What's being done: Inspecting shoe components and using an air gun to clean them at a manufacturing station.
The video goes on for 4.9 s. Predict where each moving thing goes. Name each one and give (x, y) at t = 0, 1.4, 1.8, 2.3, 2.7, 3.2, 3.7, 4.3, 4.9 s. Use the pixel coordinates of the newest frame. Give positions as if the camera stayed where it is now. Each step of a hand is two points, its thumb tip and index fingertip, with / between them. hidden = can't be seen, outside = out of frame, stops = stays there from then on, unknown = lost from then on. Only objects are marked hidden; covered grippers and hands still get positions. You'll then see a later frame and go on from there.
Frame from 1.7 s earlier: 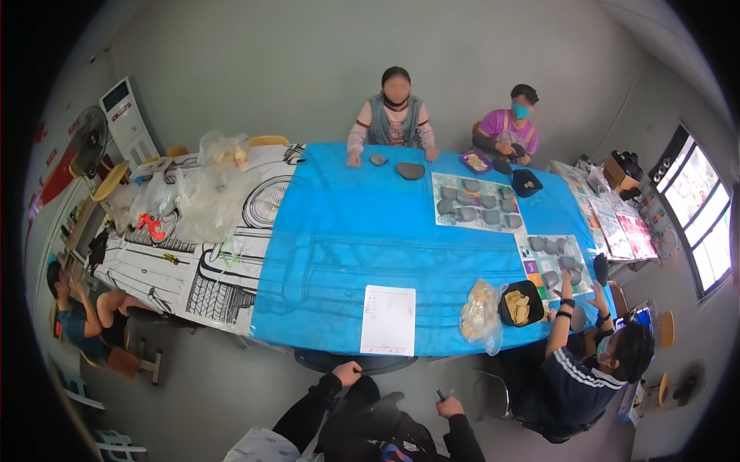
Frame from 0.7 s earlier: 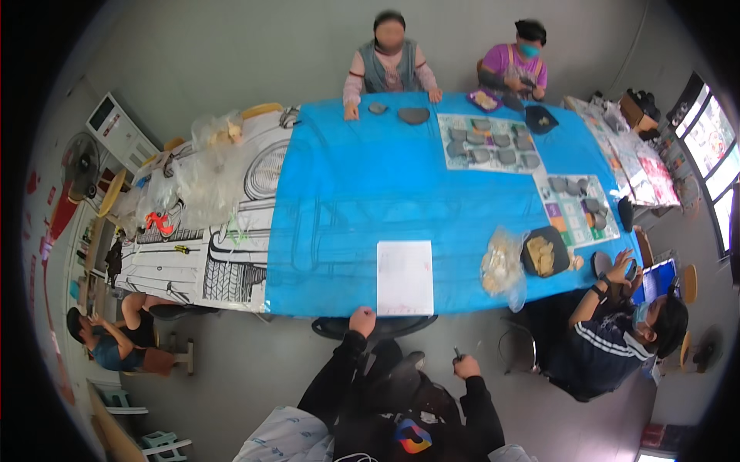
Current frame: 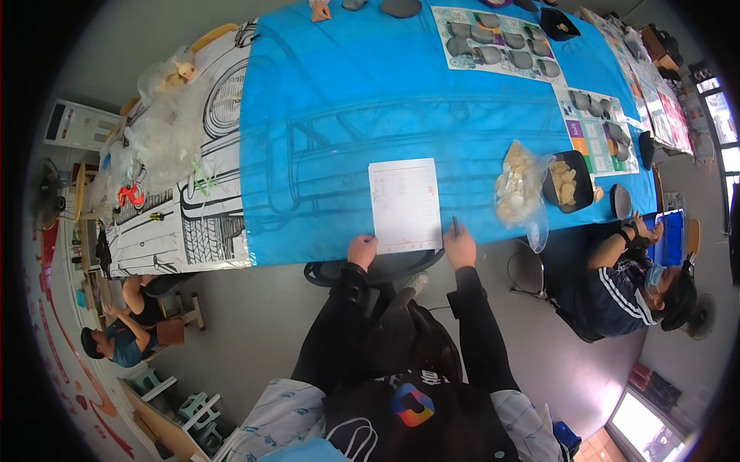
black pen: (454, 225) (479, 239) (449, 212) (448, 207) (448, 198) (439, 193) (435, 216) (433, 207) (430, 207)
left hand: (374, 234)/(370, 236) (360, 180)/(355, 183) (364, 178)/(360, 180) stops
right hand: (448, 232)/(453, 231) (473, 223)/(461, 227) (432, 199)/(435, 198) (433, 199)/(437, 197) (436, 195)/(439, 192) (426, 191)/(431, 185) (421, 211)/(424, 207) (420, 202)/(426, 197) (418, 201)/(425, 197)

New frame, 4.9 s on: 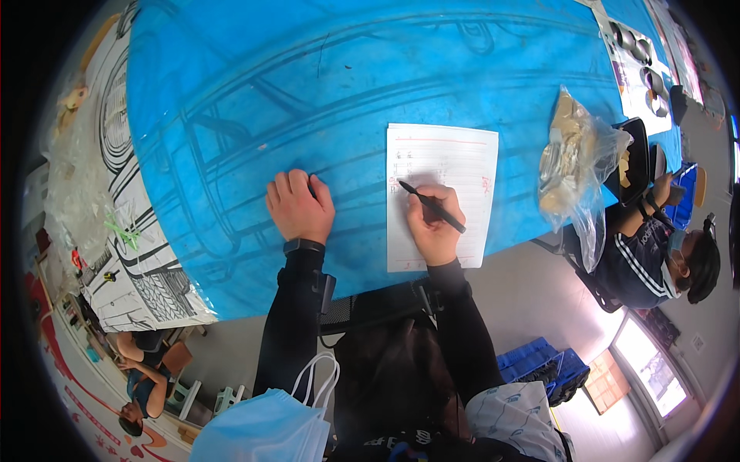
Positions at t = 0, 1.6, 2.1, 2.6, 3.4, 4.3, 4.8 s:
black pen: (431, 206) (435, 205) (435, 205) (435, 205) (436, 207) (499, 206) (469, 235)
right hand: (411, 197)/(421, 191) (414, 196)/(425, 190) (413, 195)/(424, 188) (414, 196)/(423, 189) (414, 198)/(424, 190) (477, 203)/(491, 222) (449, 218)/(443, 218)

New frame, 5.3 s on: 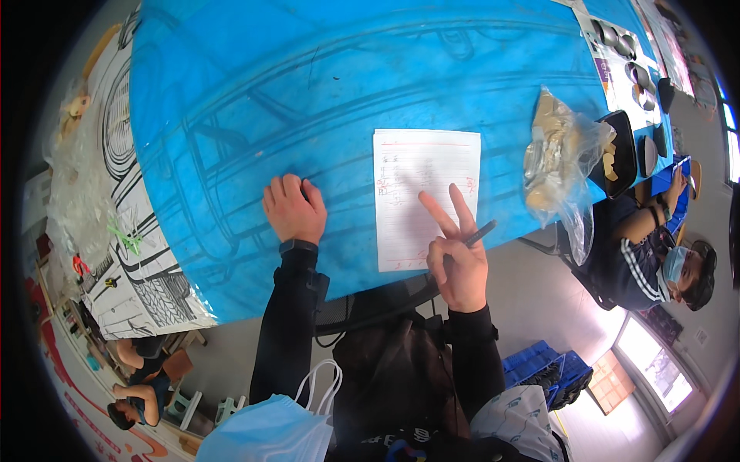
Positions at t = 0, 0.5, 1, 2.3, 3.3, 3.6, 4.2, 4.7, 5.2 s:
black pen: (475, 237) (489, 264) (505, 300) (516, 338) (532, 347) (528, 352) outside hidden (310, 382)
left hand: (304, 179)/(300, 183) (305, 178)/(299, 184) (277, 123)/(264, 108) unknown
right hand: (445, 242)/(452, 186) (462, 262)/(465, 269) (482, 297)/(470, 295) (507, 339)/(499, 333) (531, 344)/(523, 343) (523, 352)/(514, 352) unknown

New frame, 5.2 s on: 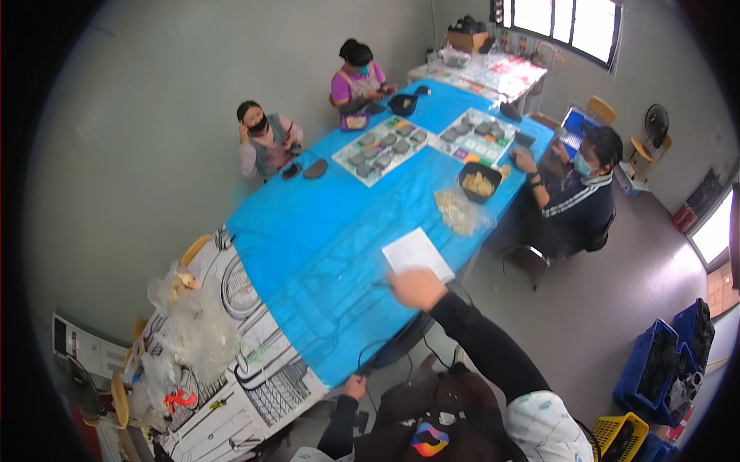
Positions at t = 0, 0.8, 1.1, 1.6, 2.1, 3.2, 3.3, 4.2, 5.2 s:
black pen: (382, 284) (537, 346) (533, 311) (515, 274) (498, 264) (474, 255) (479, 257) (478, 274) (472, 274)
black pen cap: hidden hidden hidden (474, 298) (477, 275) hidden hidden hidden hidden
left hand: (364, 374)/(362, 375) (390, 374)/(385, 376) (469, 333)/(464, 334) (483, 297)/(482, 299) (482, 279)/(484, 283) (469, 260)/(472, 267) (474, 262)/(479, 267) (475, 278)/(476, 283) (467, 280)/(470, 283)
right hand: (393, 284)/(392, 278) (533, 351)/(533, 355) (532, 298)/(529, 311) (505, 273)/(505, 275) (491, 262)/(493, 260) (478, 241)/(478, 250) (483, 245)/(481, 250) (488, 264)/(485, 262) (487, 264)/(486, 263)

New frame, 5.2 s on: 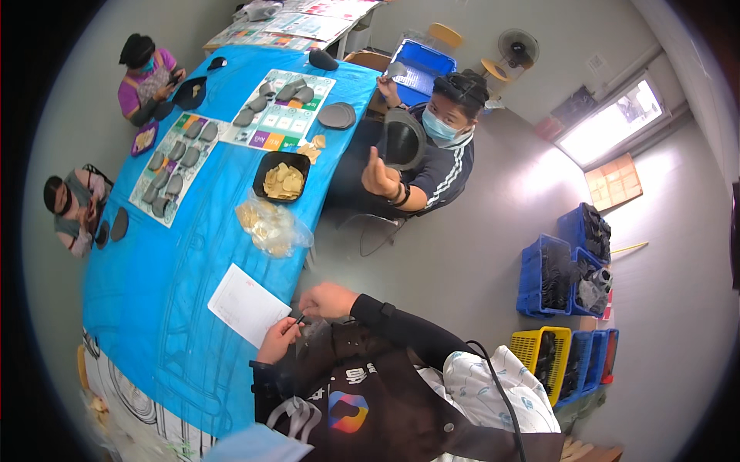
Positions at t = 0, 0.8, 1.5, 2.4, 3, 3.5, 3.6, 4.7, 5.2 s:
black pen: (298, 320) (304, 318) (306, 316) (251, 317) (259, 317) (259, 318) (257, 318) (248, 328) (243, 339)
left hand: (297, 324)/(302, 324) (298, 323)/(304, 323) (302, 320)/(308, 320) (246, 313)/(254, 313) (256, 314)/(265, 313) (253, 315)/(262, 314) (254, 314)/(262, 314) (244, 322)/(249, 322) (249, 332)/(251, 337)
right hand: (308, 310)/(307, 305) (312, 309)/(309, 305) (317, 306)/(313, 301) (366, 254)/(358, 258) (365, 266)/(360, 269) (350, 293)/(339, 289) (360, 313)/(354, 306) (586, 346)/(619, 293) (421, 252)/(418, 250)

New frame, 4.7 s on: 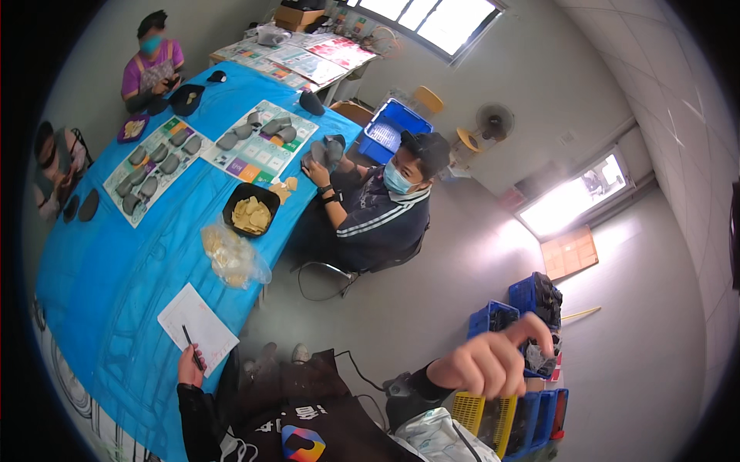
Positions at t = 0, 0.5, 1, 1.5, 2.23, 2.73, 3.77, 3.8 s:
white lined paper pad: (198, 328) (198, 328) (197, 328) (198, 327) (197, 323) (193, 326) (179, 409) (178, 411)
left hand: (189, 340)/(194, 341) (192, 351)/(193, 357) (194, 349)/(194, 354) (193, 343)/(196, 344) (190, 340)/(191, 339) (192, 343)/(191, 341) (182, 414)/(175, 406) (181, 415)/(174, 406)
right hand: (527, 389)/(557, 343) (374, 302)/(372, 300) (355, 316)/(353, 317) (353, 317)/(352, 315) (348, 310)/(346, 310) (332, 325)/(327, 324) (359, 364)/(353, 366) (357, 364)/(351, 366)

